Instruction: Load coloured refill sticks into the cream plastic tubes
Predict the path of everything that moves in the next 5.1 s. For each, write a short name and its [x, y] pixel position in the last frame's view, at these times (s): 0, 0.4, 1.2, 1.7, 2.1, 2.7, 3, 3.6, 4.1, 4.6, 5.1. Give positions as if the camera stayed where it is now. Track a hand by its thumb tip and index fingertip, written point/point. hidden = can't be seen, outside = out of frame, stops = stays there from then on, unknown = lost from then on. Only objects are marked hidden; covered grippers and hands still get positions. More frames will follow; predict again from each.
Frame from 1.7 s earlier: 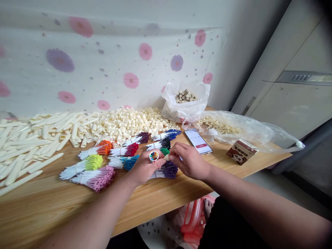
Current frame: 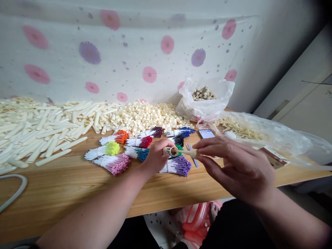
cream tube filled with coloured refills: [171, 151] [172, 154] [181, 148] [182, 150] [182, 149] [191, 119] hidden hidden hidden hidden hidden
small cream end cap: [192, 154] [181, 156] [189, 137] [189, 139] [188, 138] [208, 107] hidden hidden hidden hidden hidden
left hand: [175, 149]/[174, 151] [175, 151]/[175, 155] [185, 153]/[184, 156] [184, 156]/[182, 161] [182, 154]/[183, 163] [177, 145]/[176, 142] [171, 142]/[169, 141] [171, 145]/[172, 148] [127, 148]/[131, 150] [76, 147]/[77, 145] [135, 128]/[136, 130]
right hand: [201, 156]/[198, 156] [189, 161]/[184, 160] [191, 141]/[191, 136] [189, 152]/[192, 138] [192, 142]/[189, 135] [211, 101]/[208, 106] [217, 80]/[214, 82] [197, 95]/[197, 96] [157, 117]/[158, 115] [156, 113]/[158, 112] [179, 142]/[178, 137]

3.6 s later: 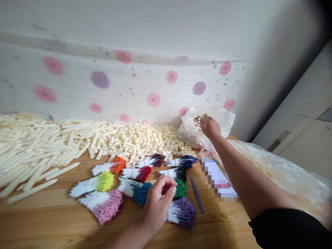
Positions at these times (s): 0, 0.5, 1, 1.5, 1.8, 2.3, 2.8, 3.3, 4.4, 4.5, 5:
cream plastic tube barrel: hidden hidden hidden [136, 158] [172, 194] [165, 202] outside outside [185, 217] [185, 215] [183, 233]
slotted cream tube top: hidden hidden hidden [183, 182] [202, 201] [188, 197] outside outside hidden hidden hidden
left hand: [175, 186]/[176, 189] [125, 193]/[130, 195] [67, 176]/[68, 173] [137, 165]/[137, 166] [187, 203]/[178, 189] [175, 212]/[168, 195] outside outside [195, 220]/[191, 238] [195, 222]/[190, 234] [182, 245]/[174, 241]
right hand: [201, 123]/[200, 124] [159, 141]/[160, 138] [158, 138]/[161, 136] [185, 188]/[183, 178] [204, 209]/[198, 196] [194, 206]/[189, 201] [221, 227]/[193, 205] [221, 223]/[194, 202] [187, 203]/[187, 200] [186, 202]/[187, 199] [185, 235]/[191, 227]

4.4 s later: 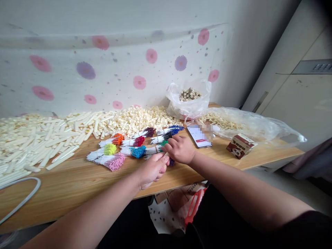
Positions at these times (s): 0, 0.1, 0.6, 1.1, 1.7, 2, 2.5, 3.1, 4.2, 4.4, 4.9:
cream plastic tube barrel: [164, 156] [165, 156] [164, 166] [163, 171] [162, 167] [152, 151] [92, 134] [119, 147] [116, 148] [118, 150] [119, 147]
slotted cream tube top: hidden hidden hidden hidden hidden hidden [94, 126] [128, 141] [121, 149] [123, 152] [126, 148]
orange-tipped refill stick: hidden hidden hidden hidden hidden hidden hidden [121, 155] [119, 145] [118, 142] [124, 144]
left hand: [168, 153]/[167, 164] [170, 157]/[168, 164] [162, 169]/[158, 169] [162, 174]/[157, 173] [160, 172]/[156, 169] [151, 156]/[147, 155] [96, 134]/[97, 136] [126, 151]/[124, 153] [125, 147]/[124, 149] [127, 148]/[127, 151] [119, 149]/[129, 147]
right hand: [166, 149]/[168, 150] [167, 150]/[169, 150] [167, 168]/[172, 164] [165, 172]/[170, 170] [165, 167]/[170, 167] [159, 149]/[161, 149] [120, 139]/[122, 137] [129, 146]/[128, 151] unknown

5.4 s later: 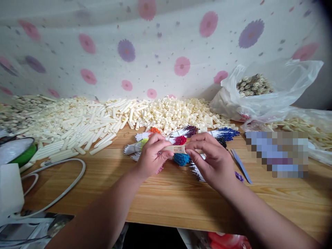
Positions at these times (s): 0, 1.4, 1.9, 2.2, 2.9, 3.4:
cream plastic tube barrel: [168, 149] [162, 151] [154, 149] [155, 151] stops
slotted cream tube top: [179, 149] [166, 148] [156, 144] [158, 150] [164, 152] [161, 152]
orange-tipped refill stick: [178, 149] hidden [156, 145] [157, 150] [163, 152] [161, 152]
blue-grey tweezers: [241, 166] hidden hidden [203, 162] [194, 159] [200, 163]
left hand: [174, 153]/[174, 149] [175, 155]/[161, 158] [167, 154]/[161, 158] [170, 160]/[157, 162] [172, 156]/[163, 160] [172, 157]/[165, 160]
right hand: [189, 150]/[185, 152] [241, 157]/[233, 154] [198, 128]/[195, 113] [180, 163]/[173, 151] [175, 159]/[170, 157] [178, 161]/[169, 156]

